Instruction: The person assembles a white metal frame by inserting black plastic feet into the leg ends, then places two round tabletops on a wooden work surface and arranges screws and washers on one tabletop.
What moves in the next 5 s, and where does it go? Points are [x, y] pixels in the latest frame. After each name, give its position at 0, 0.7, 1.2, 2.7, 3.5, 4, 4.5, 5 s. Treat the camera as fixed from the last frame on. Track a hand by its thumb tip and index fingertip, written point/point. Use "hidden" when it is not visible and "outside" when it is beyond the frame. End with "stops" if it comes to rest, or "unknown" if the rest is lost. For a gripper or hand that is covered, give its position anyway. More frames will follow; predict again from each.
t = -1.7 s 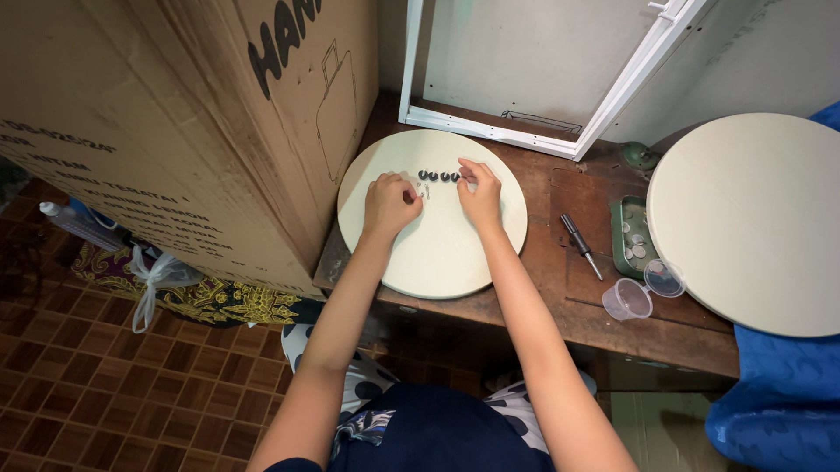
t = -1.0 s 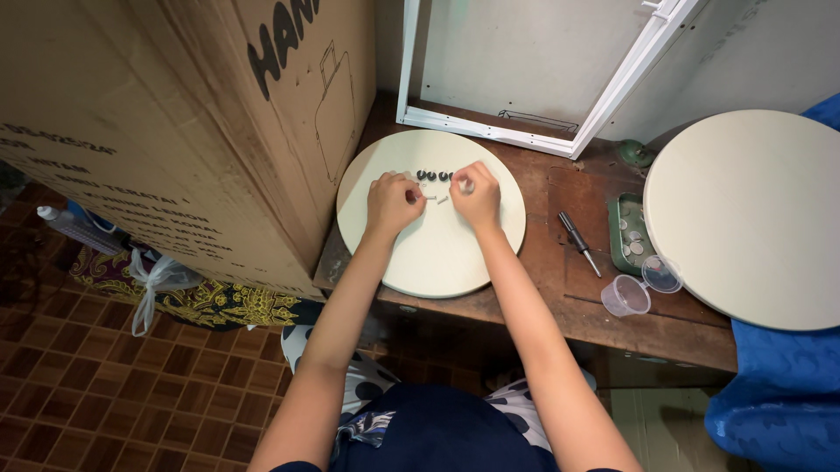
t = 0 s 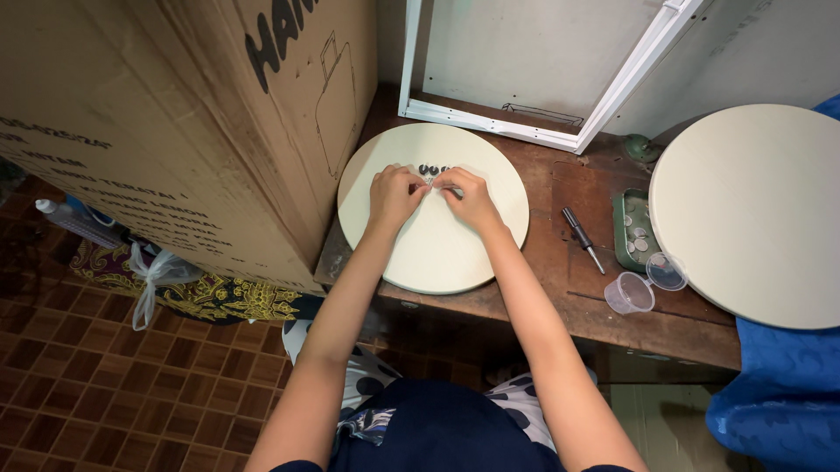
black-handled screwdriver: [581, 237] [581, 237] [581, 237] [591, 255] [414, 227] [370, 213] stops
clear plastic cup with hinged lid: [630, 292] [630, 292] [630, 292] [630, 292] [630, 292] [620, 282] [412, 217] [412, 223]
left hand: [427, 190]/[423, 189] [420, 187]/[419, 188] [421, 190]/[419, 189] [388, 163]/[392, 161] [408, 240]/[404, 219] [371, 230]/[359, 217] [370, 231]/[361, 221] [379, 237]/[360, 222]
right hand: [443, 192]/[436, 183] [485, 182]/[477, 181] [436, 201]/[429, 190] [563, 213]/[571, 191] [508, 250]/[517, 228] [617, 305]/[610, 300] [415, 237]/[406, 238] [477, 237]/[483, 217]

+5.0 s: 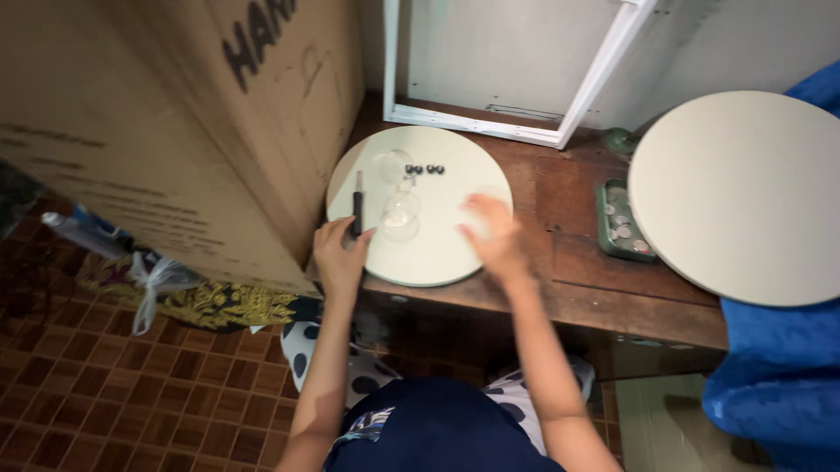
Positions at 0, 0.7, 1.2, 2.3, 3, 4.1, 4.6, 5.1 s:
round cream tabletop: [740, 198] [754, 197] [749, 210] [626, 235] [626, 230] stops
left hand: [369, 233]/[351, 220] [550, 228]/[546, 203] [637, 166]/[634, 164] [540, 254]/[537, 243] [535, 253]/[535, 238] [357, 238]/[329, 207] [477, 262]/[454, 218] [473, 255]/[450, 216]
right hand: [463, 228]/[467, 208] outside [838, 283]/outside [725, 223]/[738, 225] [714, 226]/[749, 220] [554, 235]/[582, 211] [503, 237]/[530, 204] [512, 235]/[530, 201]

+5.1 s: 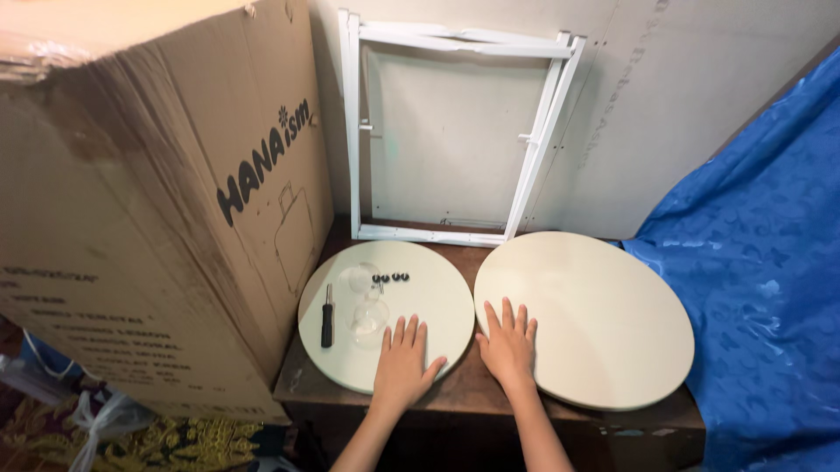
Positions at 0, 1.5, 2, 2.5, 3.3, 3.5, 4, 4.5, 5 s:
round cream tabletop: [584, 320] [584, 320] [584, 320] [582, 320] [667, 293] stops
left hand: [443, 358]/[419, 323] [465, 306]/[444, 279] [468, 305]/[452, 280] [494, 322]/[478, 303] [572, 285]/[552, 293] [575, 283]/[551, 290] [574, 290]/[561, 300] [584, 301]/[558, 279] [589, 326]/[560, 271]
right hand: [478, 337]/[490, 303] [531, 284]/[549, 267] [605, 336]/[623, 319] [675, 364]/[676, 359] [771, 335]/[772, 324] [771, 335]/[768, 327] [780, 332]/[764, 323] [735, 344]/[771, 336] [744, 338]/[778, 329]

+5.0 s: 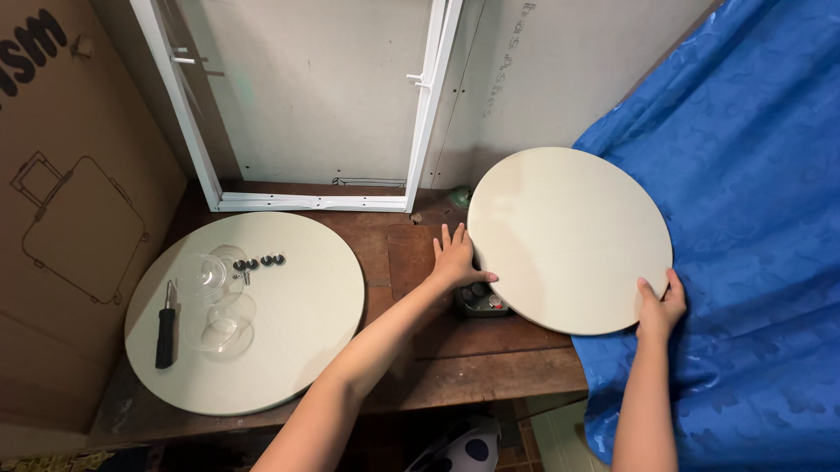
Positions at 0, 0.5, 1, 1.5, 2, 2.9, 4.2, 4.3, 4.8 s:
clear plastic cup with hinged lid: [226, 329] [226, 329] [226, 329] [226, 329] [218, 330] [332, 289] [269, 257] [269, 257] [238, 257]
black plastic foot: [278, 258] [278, 258] [278, 258] [278, 258] [261, 262] [335, 289] hidden hidden hidden
black plastic foot: [266, 260] [266, 260] [266, 260] [266, 260] [266, 260] [266, 260] [279, 248] [278, 252] hidden
left hand: [494, 283]/[465, 225] [499, 282]/[462, 227] [475, 281]/[431, 231] [202, 348]/[173, 325] [231, 351]/[177, 317] [332, 316]/[306, 255] [280, 274]/[233, 242] [279, 275]/[233, 242] [251, 270]/[196, 249]
right hand: [639, 278]/[670, 265] [630, 276]/[657, 264] [561, 286]/[583, 262] [304, 300]/[294, 280] [278, 270]/[259, 256] [341, 284]/[335, 278] [269, 259]/[267, 243] [270, 261]/[269, 247] [276, 293]/[265, 279]

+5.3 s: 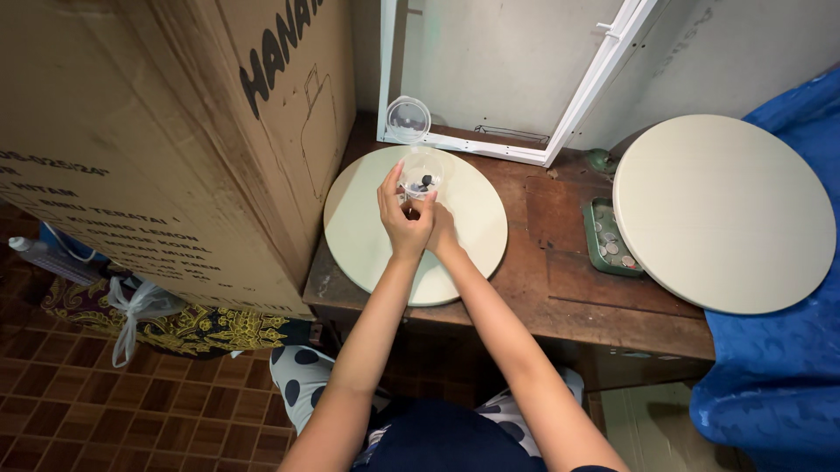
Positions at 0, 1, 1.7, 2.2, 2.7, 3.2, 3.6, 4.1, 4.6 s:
black-handled screwdriver: [412, 214] [548, 243] stops
clear plastic cup with hinged lid: [420, 177] [472, 213] [482, 209] stops
black plastic foot: [406, 189] [406, 189] [406, 189] [406, 189] [409, 192] [472, 191] hidden hidden hidden
left hand: [432, 194]/[400, 166] [474, 234]/[463, 205] [423, 192]/[422, 186] [488, 208]/[484, 198] [405, 198]/[406, 180] [465, 192]/[465, 187] [468, 188]/[473, 178] [433, 217]/[435, 215] [477, 199]/[480, 198]
right hand: [404, 221]/[404, 215] [495, 207]/[483, 200] [497, 204]/[489, 194] stops

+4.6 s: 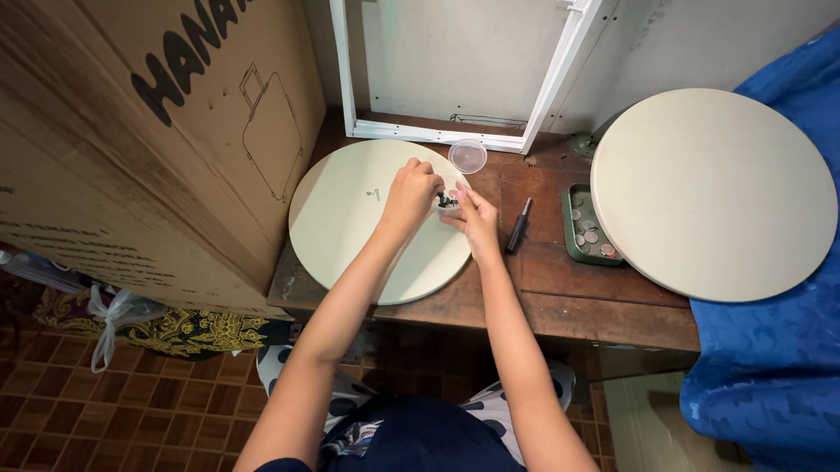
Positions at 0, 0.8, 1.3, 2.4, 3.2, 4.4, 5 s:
left hand: [438, 188]/[440, 187] [380, 203]/[376, 190] [411, 189]/[413, 173] [366, 200]/[365, 189] [374, 196]/[373, 193] [450, 184]/[457, 173] [419, 199]/[416, 186]

